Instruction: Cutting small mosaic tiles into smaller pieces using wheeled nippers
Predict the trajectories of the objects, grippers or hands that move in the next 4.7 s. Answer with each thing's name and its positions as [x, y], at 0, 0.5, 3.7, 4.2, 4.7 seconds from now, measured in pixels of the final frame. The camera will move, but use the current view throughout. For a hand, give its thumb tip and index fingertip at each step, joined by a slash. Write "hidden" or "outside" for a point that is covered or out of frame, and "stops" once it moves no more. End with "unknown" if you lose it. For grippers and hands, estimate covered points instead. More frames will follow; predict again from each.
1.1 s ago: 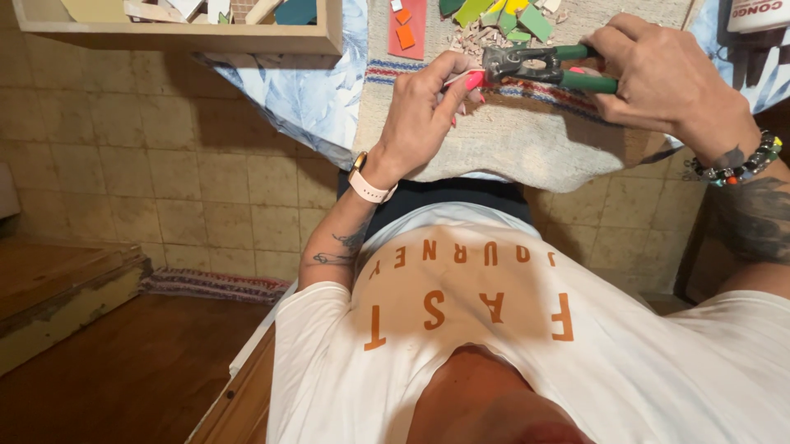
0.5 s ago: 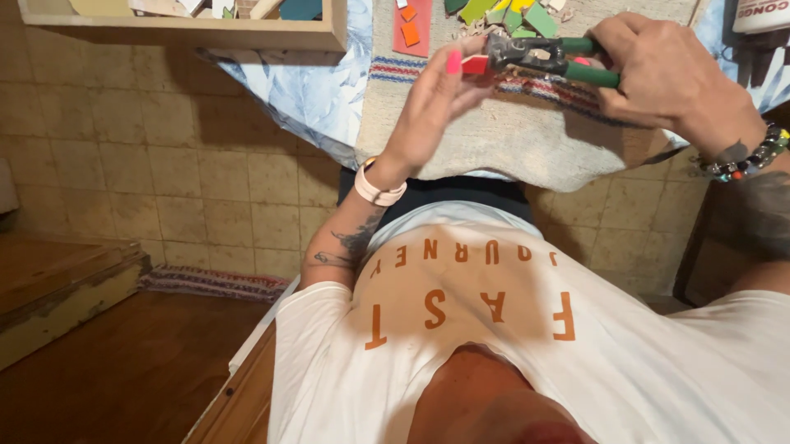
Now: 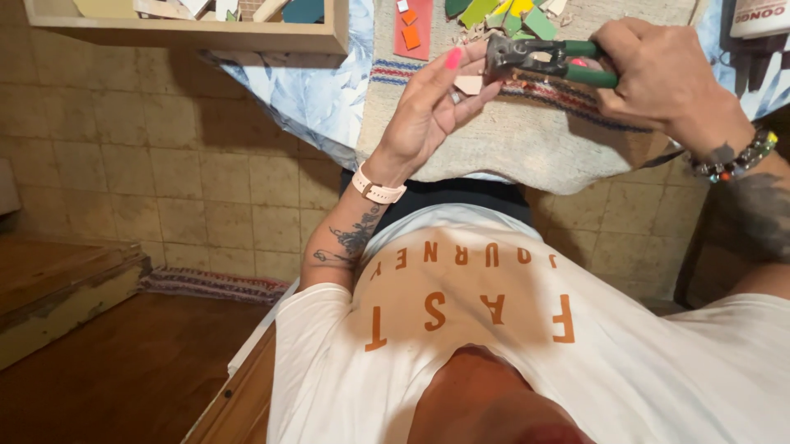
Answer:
green-handled tile nippers: [547, 60] [560, 43] hidden hidden [573, 12]
left hand: [462, 63]/[490, 48] [455, 68]/[471, 57] [546, 42]/[545, 53] [535, 57]/[529, 64] [530, 92]/[535, 85]
right hand: [592, 71]/[611, 52] [591, 74]/[609, 69] unknown

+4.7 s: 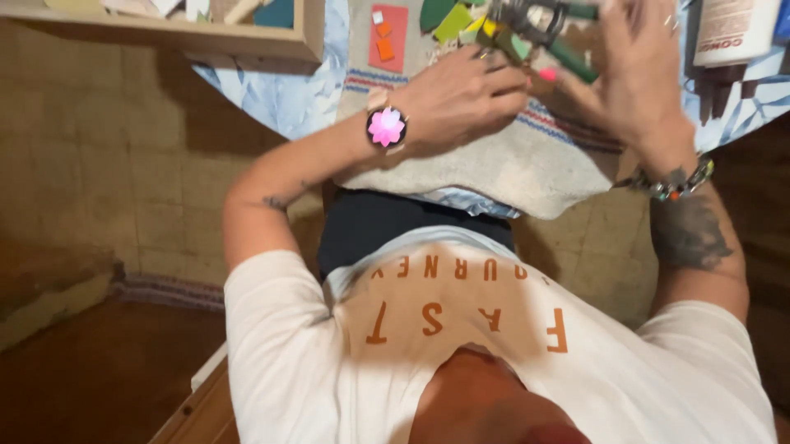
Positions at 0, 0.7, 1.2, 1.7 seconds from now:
green-handled tile nippers: [549, 27] [588, 98] stops
left hand: [508, 106]/[514, 100] [446, 125]/[500, 86] [493, 191]/[514, 87] [451, 147]/[462, 92]
right hand: [541, 61]/outside [471, 178]/[481, 95] [529, 156]/[482, 74] [600, 308]/[529, 117]

